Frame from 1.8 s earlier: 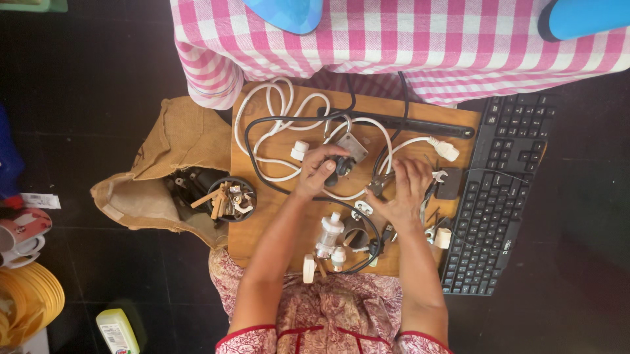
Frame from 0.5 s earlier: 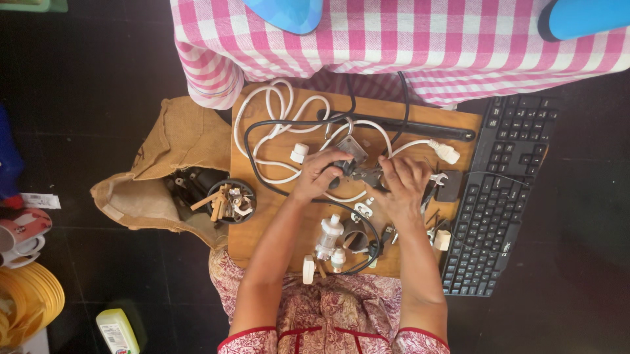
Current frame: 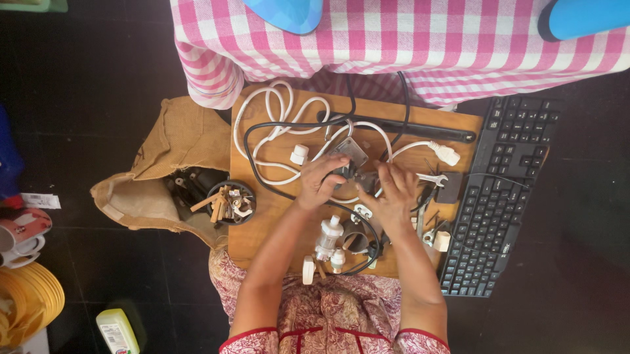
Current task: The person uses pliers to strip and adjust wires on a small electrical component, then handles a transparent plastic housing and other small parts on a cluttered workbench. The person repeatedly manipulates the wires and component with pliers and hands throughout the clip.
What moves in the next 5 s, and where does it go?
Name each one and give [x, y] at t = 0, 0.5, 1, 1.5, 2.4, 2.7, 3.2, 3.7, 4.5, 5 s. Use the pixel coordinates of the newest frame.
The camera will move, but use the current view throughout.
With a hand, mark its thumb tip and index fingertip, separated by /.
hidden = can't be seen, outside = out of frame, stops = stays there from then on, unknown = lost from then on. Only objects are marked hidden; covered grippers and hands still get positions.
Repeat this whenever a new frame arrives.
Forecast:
dark metal pliers: [368, 181] [365, 181] [373, 181] [365, 184] [360, 183] [360, 184] [358, 188] [362, 188] [349, 198] [364, 189]
small black plastic component: [343, 172] [348, 173] [340, 176] [342, 180] [335, 184] [334, 186] [331, 191] [335, 188] [327, 190] [337, 172]
left hand: [345, 177]/[344, 162] [352, 180]/[345, 168] [333, 170]/[350, 166] [339, 174]/[351, 169] [335, 168]/[343, 180] [337, 168]/[342, 180] [338, 164]/[339, 190] [334, 164]/[344, 187] [316, 200]/[331, 178] [332, 178]/[340, 159]
right hand: [360, 184]/[377, 164] [355, 194]/[370, 170] [363, 190]/[382, 157] [362, 196]/[373, 166] [362, 196]/[369, 166] [363, 198]/[369, 168] [362, 201]/[367, 170] [362, 195]/[372, 172] [343, 204]/[352, 188] [353, 202]/[366, 178]

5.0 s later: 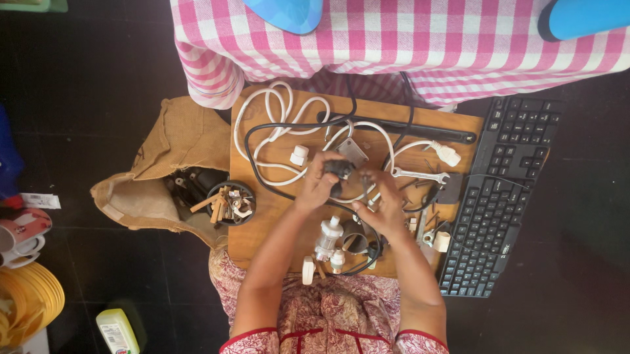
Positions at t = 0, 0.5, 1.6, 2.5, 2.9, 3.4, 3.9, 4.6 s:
small black plastic component: [338, 172] [333, 181] [332, 191] [340, 192] [336, 183] [332, 174] [326, 185] [332, 184]
left hand: [333, 178]/[341, 159] [330, 184]/[343, 174] [341, 165]/[342, 186] [331, 185]/[349, 180] [325, 187]/[339, 170] [331, 180]/[337, 160] [318, 172]/[336, 174] [328, 166]/[344, 176]
right hand: [354, 202]/[367, 178] [363, 198]/[381, 171] [358, 200]/[369, 175] [359, 198]/[372, 177] [352, 200]/[367, 175] [353, 200]/[374, 173] [355, 194]/[375, 169] [352, 196]/[366, 172]

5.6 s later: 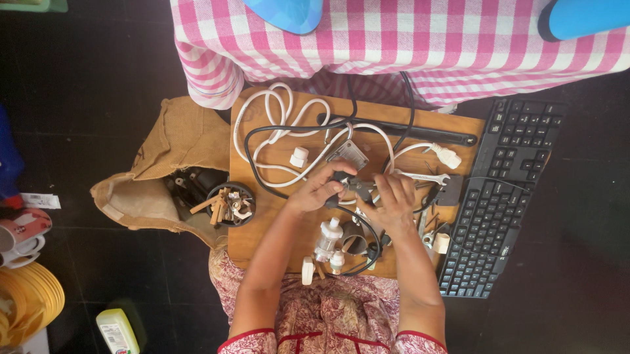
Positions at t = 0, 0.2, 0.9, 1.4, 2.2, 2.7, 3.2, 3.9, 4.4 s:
dark metal pliers: [362, 188] [364, 186] [368, 183] [363, 188] [361, 186] [364, 183] [360, 184] [363, 182] [377, 182]
small black plastic component: [340, 183] [342, 179] [334, 171] [330, 181] [337, 181] [338, 179] [335, 178] [343, 177] [334, 173]
left hand: [340, 185]/[351, 174] [346, 191]/[353, 166] [327, 174]/[344, 156] [321, 167]/[343, 171] [328, 175]/[349, 170] [330, 178]/[347, 165] [328, 163]/[348, 167] [342, 183]/[348, 164] [322, 170]/[341, 158]
right hand: [362, 192]/[376, 176] [360, 192]/[379, 173] [359, 185]/[384, 166] [355, 192]/[378, 174] [355, 191]/[374, 173] [357, 194]/[375, 170] [354, 192]/[369, 171] [358, 189]/[373, 172] [365, 192]/[386, 167]

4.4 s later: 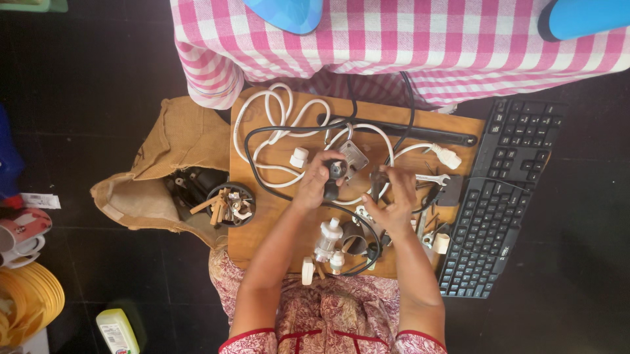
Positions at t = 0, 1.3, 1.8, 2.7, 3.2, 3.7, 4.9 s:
dark metal pliers: [377, 183] [377, 199] [361, 187] [378, 186] [360, 188] [355, 187] [363, 184]
small black plastic component: [334, 174] [348, 180] [339, 182] [317, 169] [324, 169] [331, 183] [343, 181]
left hand: [322, 171]/[341, 159] [346, 181]/[359, 168] [330, 176]/[352, 173] [299, 161]/[321, 148] [319, 175]/[326, 151] [331, 181]/[343, 173] [348, 188]/[353, 170]
right hand: [365, 193]/[385, 168] [362, 216]/[375, 187] [357, 200]/[371, 174] [366, 195]/[383, 174] [352, 195]/[372, 174] [350, 199]/[363, 175] [355, 194]/[373, 174]

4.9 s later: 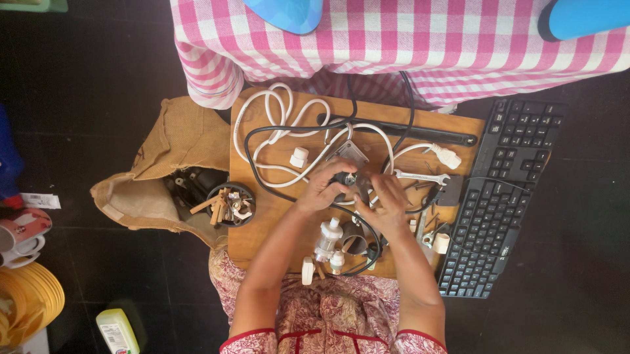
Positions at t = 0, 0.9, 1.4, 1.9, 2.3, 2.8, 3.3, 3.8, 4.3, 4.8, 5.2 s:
dark metal pliers: [363, 184] [359, 188] [357, 191] [360, 187] [366, 186] [363, 185] [362, 184] [364, 187] [382, 188] [374, 175] [379, 178]
small black plastic component: [343, 181] [336, 187] [330, 191] [336, 182] [341, 173] [340, 179] [338, 178] [343, 180] [329, 172] [329, 172] [342, 176]
left hand: [348, 188]/[353, 170] [334, 169]/[350, 182] [340, 166]/[338, 190] [333, 165]/[339, 182] [340, 175]/[349, 159] [337, 179]/[352, 167] [341, 176]/[353, 167] [344, 183]/[354, 165] [315, 168]/[331, 151] [310, 162]/[335, 150] [336, 181]/[343, 157]
right hand: [355, 193]/[373, 173] [351, 196]/[367, 176] [360, 198]/[365, 178] [355, 191]/[366, 177] [358, 195]/[374, 174] [358, 193]/[374, 172] [360, 190]/[372, 172] [359, 192]/[374, 176] [370, 200]/[384, 174] [365, 187]/[386, 168] [341, 212]/[359, 184]

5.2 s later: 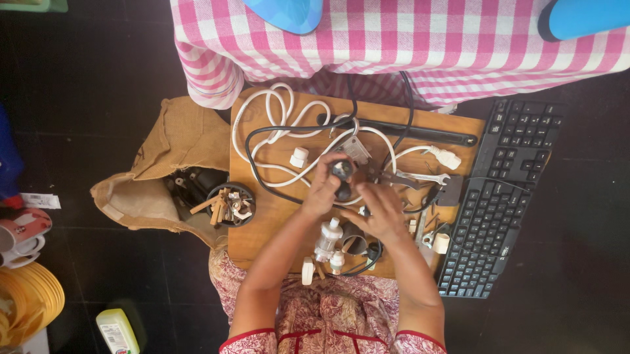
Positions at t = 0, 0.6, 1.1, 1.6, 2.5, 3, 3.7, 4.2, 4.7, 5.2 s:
dark metal pliers: [379, 178] [370, 189] [372, 194] [376, 196] [375, 180] [379, 177] [375, 172] [376, 172] [381, 173] [461, 194]
small black plastic component: [342, 176] [358, 179] [368, 182] [368, 182] [370, 191] [348, 160] hidden hidden hidden hidden
round black container of clothespins and small parts: [231, 205] [231, 205] [231, 205] [231, 205] [231, 205] [231, 205] [231, 205] [241, 202] stops
left hand: [336, 181]/[343, 157] [355, 193]/[360, 173] [356, 191]/[364, 175] [356, 189]/[359, 170] [361, 201]/[363, 181] [343, 173]/[342, 160] [196, 223]/[155, 209] [268, 213]/[226, 193] [349, 199]/[348, 184] [379, 179]/[379, 167]
right hand: [341, 212]/[359, 185] [373, 188]/[377, 177] [374, 186]/[376, 171] [374, 200]/[388, 175] [366, 203]/[379, 182] [374, 178]/[382, 168] [388, 164]/[390, 157] [389, 171]/[392, 163] [402, 178]/[413, 165] [443, 181]/[446, 181]

